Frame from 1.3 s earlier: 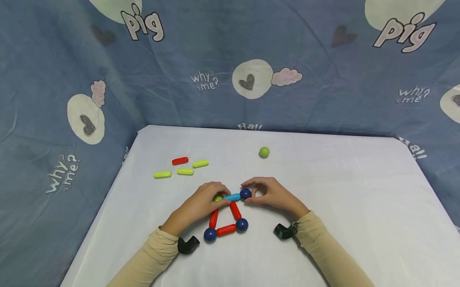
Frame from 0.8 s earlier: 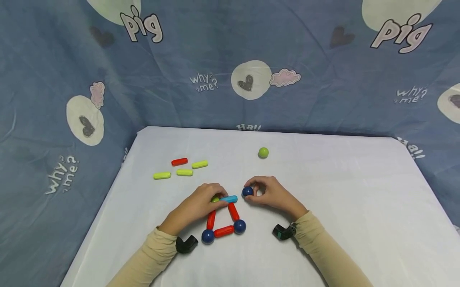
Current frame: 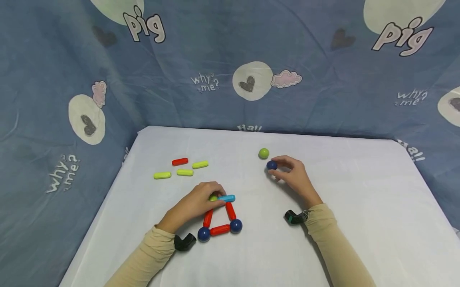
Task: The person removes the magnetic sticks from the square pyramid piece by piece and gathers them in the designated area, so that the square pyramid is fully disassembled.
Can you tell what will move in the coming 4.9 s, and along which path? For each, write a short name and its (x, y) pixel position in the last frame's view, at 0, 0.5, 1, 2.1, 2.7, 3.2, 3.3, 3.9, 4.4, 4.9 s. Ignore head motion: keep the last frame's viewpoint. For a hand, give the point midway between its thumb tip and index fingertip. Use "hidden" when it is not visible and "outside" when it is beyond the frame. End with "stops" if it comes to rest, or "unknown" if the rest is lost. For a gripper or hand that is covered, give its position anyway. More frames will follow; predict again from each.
light blue magnetic stick: (226, 199) (226, 199) (227, 199) (222, 189) (224, 192) (219, 194) (212, 190) (199, 180) stops
green ball: (213, 199) (214, 199) (214, 200) (231, 196) (238, 196) stops
red magnetic stick: (208, 218) (208, 219) (208, 219) (219, 207) (225, 204) stops
dark blue ball: (203, 234) (204, 234) (204, 234) (207, 218) (211, 212) stops
red magnetic stick: (220, 230) (220, 230) (220, 230) (222, 223) (224, 220) stops
red magnetic stick: (231, 211) (231, 211) (230, 211) (240, 211) (244, 213) stops
left hand: (219, 201) (219, 201) (218, 202) (219, 192) (220, 194) (214, 195) (208, 192) (194, 182) (205, 184) (222, 206)
right hand: (263, 166) (267, 158) (267, 158) (260, 166) (231, 195) stops

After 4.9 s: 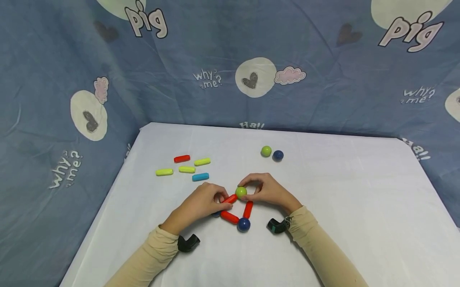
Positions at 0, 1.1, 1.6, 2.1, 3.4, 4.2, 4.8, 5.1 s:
green ball: (241, 192) (241, 189) (254, 167) (262, 164) (272, 171) stops
red magnetic stick: (230, 200) (230, 200) (230, 203) (230, 202) (230, 197) (224, 189) (230, 194) (231, 195)
dark blue ball: (216, 214) (217, 214) (215, 215) (215, 215) (217, 211) (237, 186) (244, 192) (245, 193)
red magnetic stick: (230, 217) (231, 217) (229, 219) (229, 218) (230, 215) (238, 200) (243, 208) (242, 208)
dark blue ball: (244, 225) (246, 223) (243, 226) (243, 225) (243, 222) (239, 216) (241, 224) (240, 224)
red magnetic stick: (248, 210) (248, 207) (247, 210) (247, 210) (248, 208) (254, 213) (257, 224) (256, 224)
left hand: (224, 204) (224, 205) (223, 207) (223, 206) (224, 200) (219, 188) (226, 194) (226, 196)
right hand: (235, 192) (235, 188) (246, 168) (255, 164) (242, 182) (241, 186) (238, 192) (238, 192)

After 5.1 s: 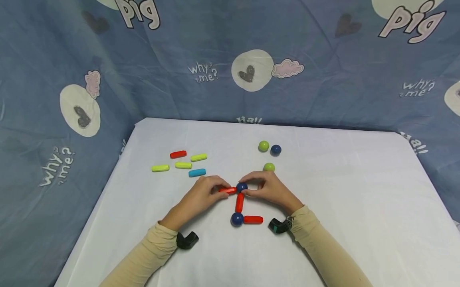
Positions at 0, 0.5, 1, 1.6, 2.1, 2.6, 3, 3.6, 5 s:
green ball: (269, 167) (269, 167) (269, 167) (269, 167) (269, 167) (274, 168) (277, 168) (282, 168) (276, 163)
red magnetic stick: (228, 191) (211, 184) (205, 180) (201, 182) stops
dark blue ball: (242, 188) (243, 185) (243, 184) (242, 188) (242, 187) (256, 160) (261, 157) stops
red magnetic stick: (239, 203) (240, 199) (240, 199) (236, 202) (236, 200) (233, 198) (234, 198) (234, 197) (227, 185)
dark blue ball: (237, 219) (235, 214) (235, 214) (230, 217) (229, 217) (228, 215) (228, 215) (228, 214) (234, 194)
red magnetic stick: (253, 219) (250, 217) (250, 216) (246, 222) (245, 220) (244, 217) (244, 217) (244, 217) (245, 184)
left hand: (223, 192) (206, 185) (199, 181) (227, 202) (227, 208) (225, 205) (225, 205) (226, 205) (224, 191)
right hand: (235, 188) (236, 184) (236, 184) (235, 187) (235, 187) (248, 162) (254, 157) (270, 163) (234, 188)

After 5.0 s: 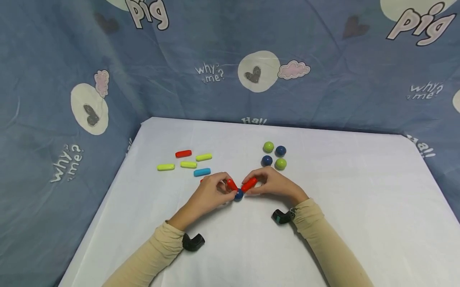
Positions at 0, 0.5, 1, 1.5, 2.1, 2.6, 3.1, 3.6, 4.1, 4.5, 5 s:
red magnetic stick: (232, 185) (232, 186) (231, 187) (220, 181) (217, 188) (222, 191) stops
dark blue ball: (239, 195) (243, 189) (245, 187) (247, 182) (247, 183) (246, 184) (246, 181) stops
red magnetic stick: (249, 184) (248, 176) (245, 172) (249, 168) (248, 169) (239, 171) (232, 177) (232, 178) (224, 167) stops
left hand: (229, 191) (229, 189) (230, 186) (218, 183) (214, 189) (216, 188) (227, 178) (227, 179) (219, 167) (217, 168) (214, 168)
right hand: (238, 188) (236, 183) (237, 187) (241, 184) (240, 184) (238, 184) (237, 181) stops

